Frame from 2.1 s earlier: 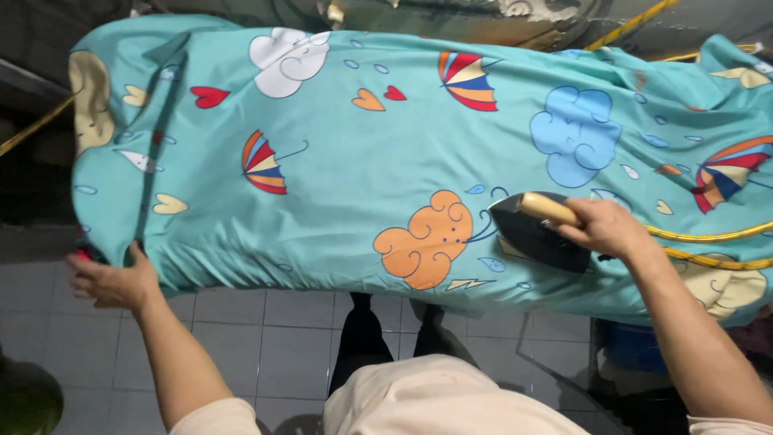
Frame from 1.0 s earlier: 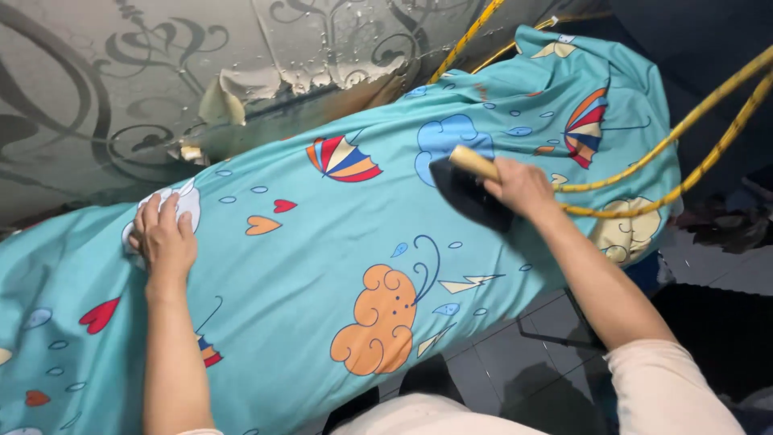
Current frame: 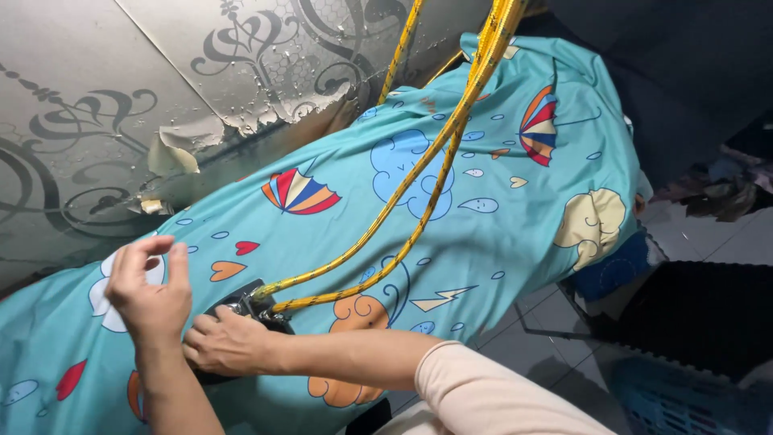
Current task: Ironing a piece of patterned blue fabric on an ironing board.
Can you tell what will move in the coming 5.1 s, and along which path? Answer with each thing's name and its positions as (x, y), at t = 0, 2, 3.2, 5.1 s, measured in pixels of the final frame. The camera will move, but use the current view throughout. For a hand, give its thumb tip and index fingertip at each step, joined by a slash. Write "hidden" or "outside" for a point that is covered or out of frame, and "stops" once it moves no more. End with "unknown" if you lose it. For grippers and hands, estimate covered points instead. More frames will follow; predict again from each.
black steam iron with wooden handle: (239, 329) (209, 354) (209, 354) (500, 166)
turquoise sheet with cloud and umbrella print: (350, 248) (435, 204) hidden hidden
left hand: (176, 246)/(165, 246) (198, 218)/(184, 216) (334, 323)/(329, 322) unknown
right hand: (209, 352)/(210, 343) (528, 78)/(520, 77) unknown

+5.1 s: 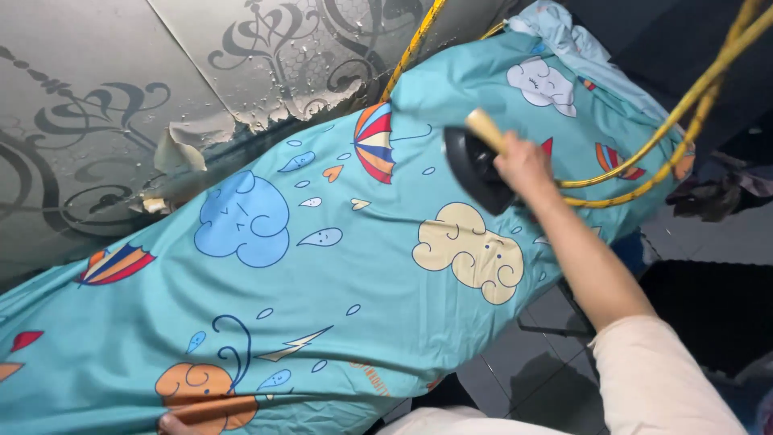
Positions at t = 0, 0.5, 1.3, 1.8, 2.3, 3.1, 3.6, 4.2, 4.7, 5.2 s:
black steam iron with wooden handle: (481, 167) (444, 150) (449, 240) (434, 241) (265, 357) (526, 225) (511, 85) (449, 124) (382, 256) (233, 324)
turquoise sheet with cloud and umbrella print: hidden hidden (344, 270) (332, 268) (359, 235) stops
right hand: (493, 160)/(504, 143) (461, 144)/(465, 126) (467, 232)/(461, 215) (443, 247)/(431, 228) (260, 374)/(253, 363) (558, 218)/(551, 194) (532, 64)/(538, 47) (479, 103)/(478, 90) (392, 259)/(385, 237) (243, 352)/(230, 343)

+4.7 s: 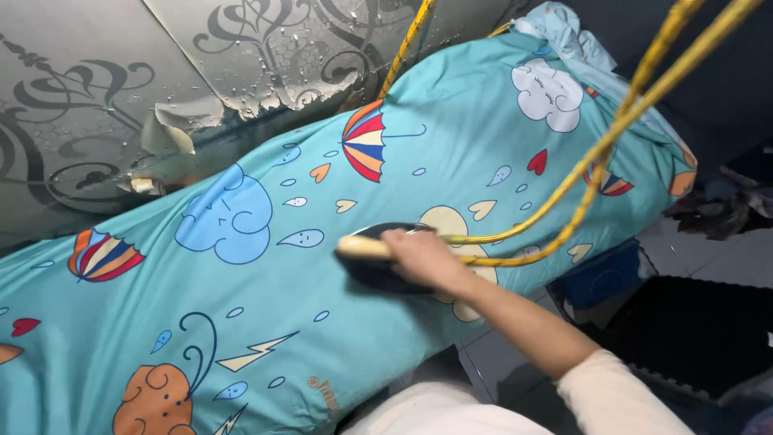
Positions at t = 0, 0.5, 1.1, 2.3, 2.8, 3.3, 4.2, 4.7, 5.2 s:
black steam iron with wooden handle: (389, 259) (233, 312) stops
turquoise sheet with cloud and umbrella print: (320, 254) (320, 254) (430, 209) (423, 225) (439, 221) (457, 222) (456, 204) (465, 203) (385, 240)
right hand: (396, 265)/(390, 242) (237, 345)/(226, 335) (462, 257)/(464, 249) outside (653, 163)/(684, 159) (716, 131)/(727, 130) (599, 42)/(604, 37) (608, 19)/(611, 22) (504, 199)/(502, 194)

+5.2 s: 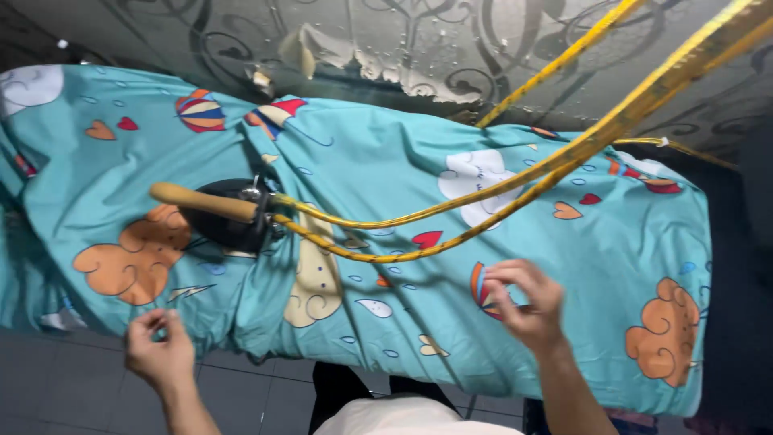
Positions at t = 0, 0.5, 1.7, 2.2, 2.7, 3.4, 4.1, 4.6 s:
black steam iron with wooden handle: (225, 214) (245, 210) (617, 306) (341, 276) (526, 266) (635, 255) (575, 248) (557, 347)
turquoise sheet with cloud and umbrella print: (362, 236) (286, 225) hidden (372, 219) (372, 219) (372, 219) (424, 226) (459, 204)
left hand: (172, 309)/(161, 312) (210, 312)/(207, 310) unknown
right hand: (489, 280)/(490, 274) (181, 209)/(178, 180) (624, 307)/(656, 275) (315, 282)/(319, 252) (547, 259)/(568, 256) (671, 251)/(694, 255) (635, 245)/(650, 236) (619, 363)/(648, 364)

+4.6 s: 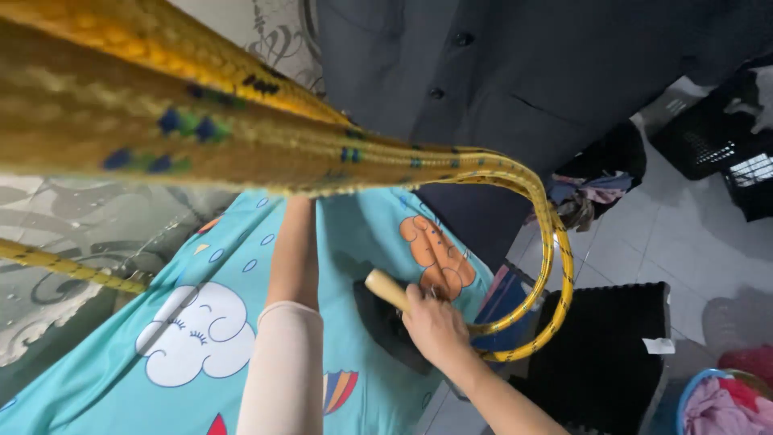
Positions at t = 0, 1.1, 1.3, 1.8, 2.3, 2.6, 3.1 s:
black steam iron with wooden handle: (396, 319) (357, 327) (288, 420) outside outside outside outside
turquoise sheet with cloud and umbrella print: (230, 332) outside outside outside outside outside outside
left hand: (318, 147)/(315, 129) outside outside outside outside outside outside
right hand: (402, 313)/(410, 291) (360, 323)/(355, 301) (289, 417)/(286, 391) outside outside outside outside

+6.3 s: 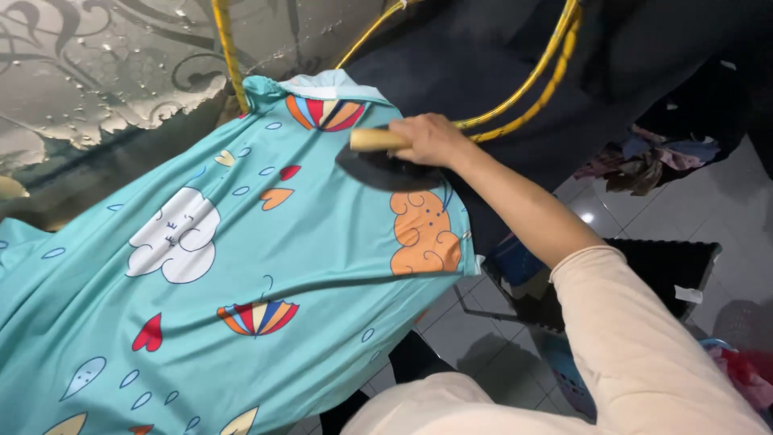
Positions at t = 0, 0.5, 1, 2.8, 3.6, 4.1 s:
black steam iron with wooden handle: (393, 160) (423, 201) (351, 242) hidden hidden hidden
turquoise sheet with cloud and umbrella print: hidden hidden (199, 319) (138, 392) (228, 316) (213, 320)
right hand: (392, 144)/(403, 123) (419, 197)/(431, 175) (352, 231)/(352, 224) (303, 142)/(298, 132) unknown

